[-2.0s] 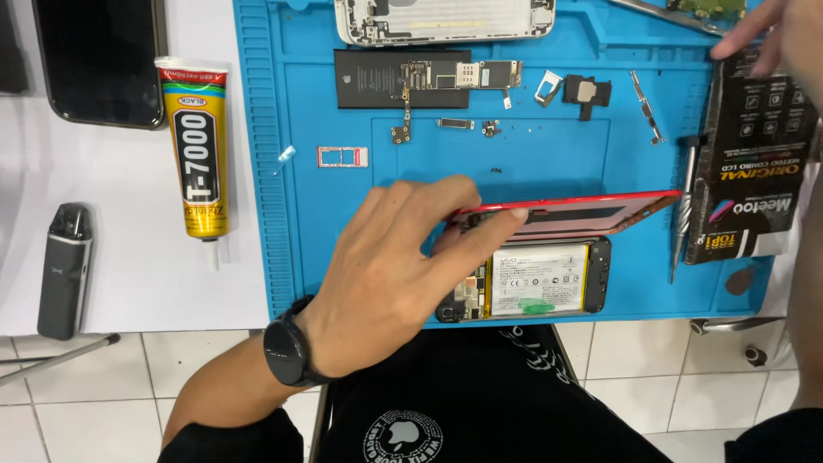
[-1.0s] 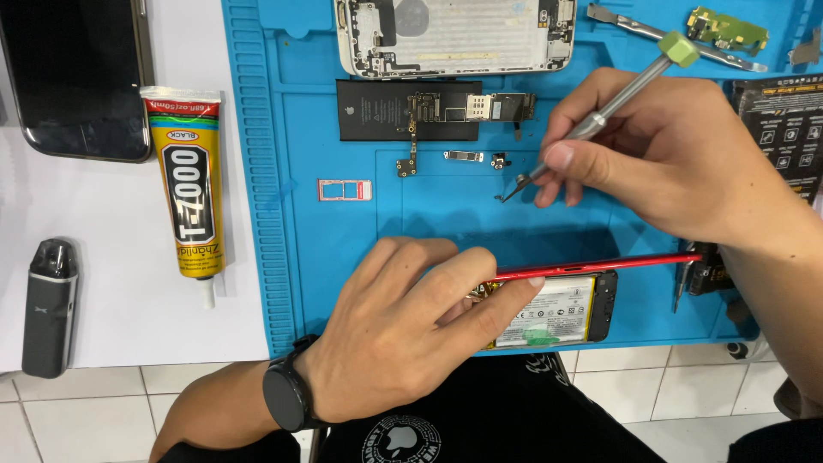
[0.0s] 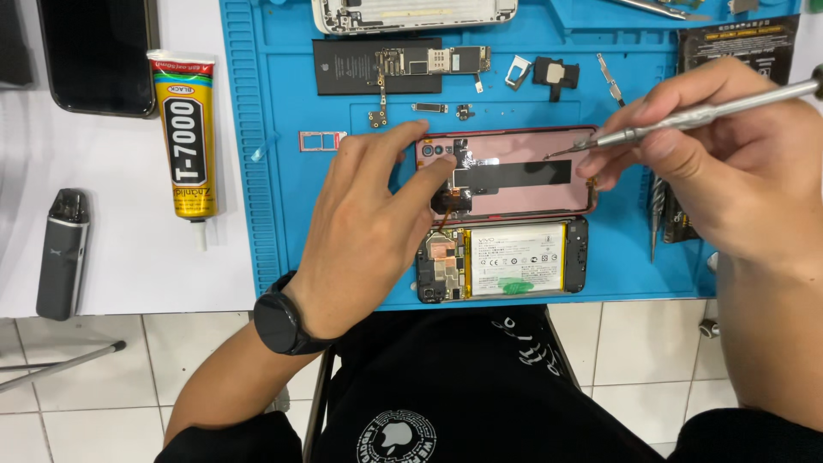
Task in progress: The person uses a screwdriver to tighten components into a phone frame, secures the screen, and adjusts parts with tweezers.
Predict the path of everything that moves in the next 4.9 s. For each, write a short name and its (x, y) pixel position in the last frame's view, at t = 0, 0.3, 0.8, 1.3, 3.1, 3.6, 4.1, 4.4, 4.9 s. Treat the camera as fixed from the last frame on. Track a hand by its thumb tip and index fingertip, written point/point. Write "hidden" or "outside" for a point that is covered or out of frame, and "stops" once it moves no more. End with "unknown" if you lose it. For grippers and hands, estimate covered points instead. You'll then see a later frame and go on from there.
red phone back cover: (507, 174) (513, 176) (520, 172) (535, 171) (510, 174) stops
silver screwdriver with green cap: (688, 118) (682, 160) (683, 176) (683, 183) hidden hidden hidden hidden hidden
thin metal bracket strip: (610, 78) (610, 78) (610, 78) (610, 78) (610, 78) (610, 78) (610, 78) (610, 78) (619, 64)
tiny black screws: (545, 158) hidden hidden hidden (524, 193) stops
left hand: (415, 190)/(443, 157) (462, 197)/(467, 178) (527, 177)/(519, 201) (561, 183)/(578, 177) (468, 200)/(436, 215) (427, 193)/(427, 183) (425, 197)/(429, 178) (425, 198)/(428, 178) (409, 194)/(412, 177)
right hand: (649, 140)/(643, 116) (630, 182)/(627, 155) (629, 194)/(623, 173) (636, 200)/(628, 179) outside unknown

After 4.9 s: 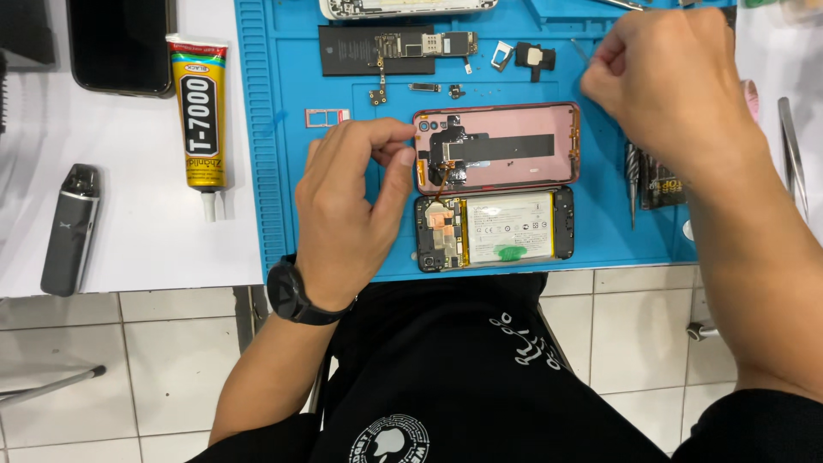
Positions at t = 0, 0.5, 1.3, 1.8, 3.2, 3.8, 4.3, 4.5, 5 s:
thin metal bracket strip: (585, 55) (544, 183) (502, 243) (482, 227) (454, 227) stops
left hand: (406, 151)/(409, 136) (518, 233)/(515, 179) (500, 214)/(498, 169) (476, 265)/(465, 258) (456, 261)/(451, 255) (459, 261)/(454, 255) stops
right hand: (609, 69)/(610, 75) (553, 180)/(550, 183) (509, 243)/(510, 198) (482, 222)/(482, 199) (474, 211)/(448, 197) (486, 217)/(469, 201) (479, 226)/(460, 204) (482, 222)/(464, 207) (519, 211)/(502, 201)

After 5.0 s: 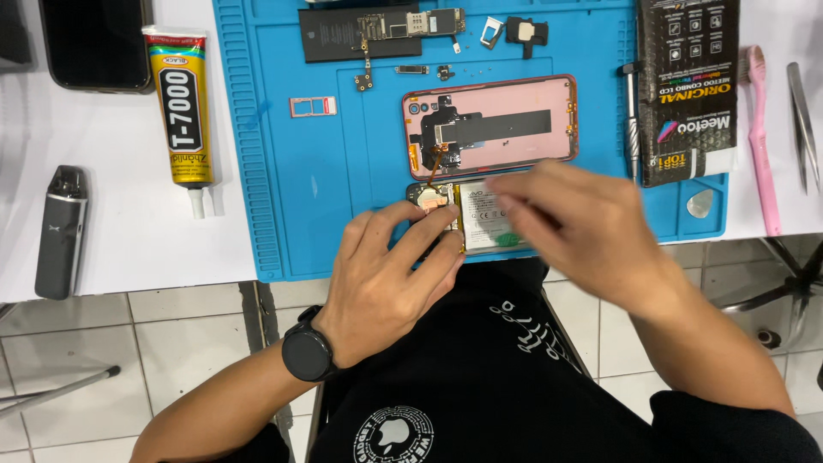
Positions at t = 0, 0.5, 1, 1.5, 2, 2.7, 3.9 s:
silver screwdriver with black cap: (631, 126) (631, 126) (704, 125) (618, 120) (616, 148) (557, 189) (551, 211)
left hand: (457, 244)/(451, 239) (461, 245)/(455, 233) (462, 249)/(455, 226) (463, 244)/(452, 223) (464, 225)/(448, 215) (446, 213)/(444, 215) (448, 226)/(448, 205)
right hand: (513, 191)/(496, 182) (660, 131)/(661, 123) (683, 130)/(705, 121) (594, 115)/(684, 68) (602, 128)/(693, 99) (545, 175)/(620, 142) (530, 211)/(622, 164)

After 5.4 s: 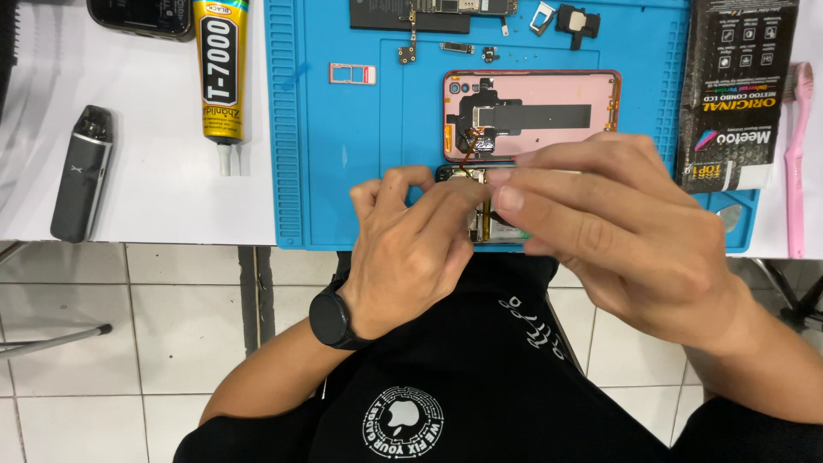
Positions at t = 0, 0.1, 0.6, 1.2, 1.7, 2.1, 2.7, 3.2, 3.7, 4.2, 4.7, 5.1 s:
silver screwdriver with black cap: (504, 221) (506, 222) (514, 221) (523, 219) (538, 220) (654, 132) (623, 184) (606, 193) (598, 206) (557, 166) (532, 167) (525, 162)
left hand: (448, 216)/(484, 193) (449, 215)/(480, 193) (447, 219)/(483, 192) (444, 216)/(479, 193) (446, 213)/(482, 190) (469, 208)/(484, 191) (490, 204)/(485, 185) (491, 203)/(477, 204) (495, 208)/(475, 201) (486, 204)/(482, 193) stops
right hand: (517, 225)/(506, 196) (525, 222)/(507, 194) (525, 227)/(509, 199) (506, 227)/(519, 187) (520, 236)/(542, 198) (636, 118)/(727, 94) (610, 174)/(694, 148) (588, 187)/(668, 160) (570, 211)/(688, 157) (548, 169)/(627, 120) (533, 170)/(534, 124) (536, 166)/(531, 113)

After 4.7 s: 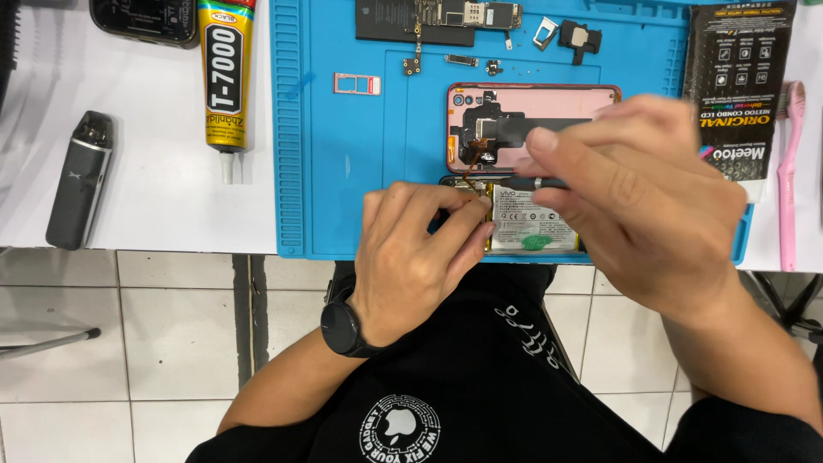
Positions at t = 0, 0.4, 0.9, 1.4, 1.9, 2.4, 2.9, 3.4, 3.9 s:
silver screwdriver with black cap: (538, 183) (531, 178) (535, 179) (530, 177) (542, 169) (666, 114) (632, 189) (609, 199) (600, 211)
left hand: (489, 218)/(484, 206) (487, 216)/(482, 204) (490, 217)/(484, 202) (489, 217)/(483, 203) (493, 215)/(487, 203) (486, 207)/(481, 210) (494, 212)/(488, 190) (491, 211)/(484, 214) (496, 218)/(485, 212)
right hand: (538, 186)/(540, 141) (541, 182)/(537, 131) (534, 162)/(542, 122) (510, 181)/(532, 126) (515, 180)/(546, 118) (633, 101)/(734, 60) (611, 182)/(700, 148) (588, 192)/(675, 161) (572, 216)/(685, 162)

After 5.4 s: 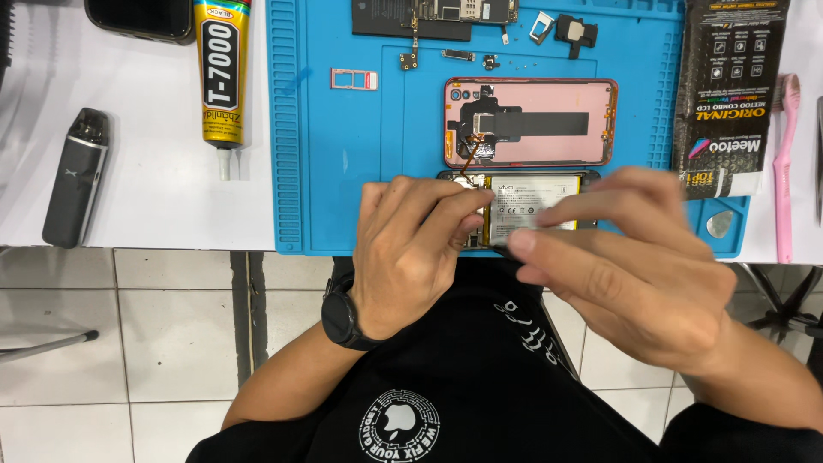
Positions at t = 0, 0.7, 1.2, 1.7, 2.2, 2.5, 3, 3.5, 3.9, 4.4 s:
opened phone body with battery and screen: (518, 210) (518, 210) (518, 210) (518, 210) (518, 210) (518, 210) (521, 210) (527, 207) (545, 179) (541, 150)
silver screwdriver with black cap: (511, 253) hidden hidden hidden outside (813, 191) stops
left hand: (475, 205)/(486, 195) (472, 204)/(483, 199) (470, 203)/(480, 196) (470, 203)/(479, 194) (476, 225)/(476, 204) (473, 266)/(460, 213) (476, 258)/(454, 201) (485, 251)/(455, 197) (451, 182)/(455, 169) (465, 140)/(441, 164)
right hand: (522, 266)/(516, 240) (509, 262)/(516, 242) (511, 256)/(520, 246) (670, 198)/(771, 121) (758, 197)/(777, 189) (773, 190)/(790, 180) (560, 255)/(578, 216) (579, 241)/(588, 216) (614, 189)/(627, 162) (556, 214)/(598, 100)

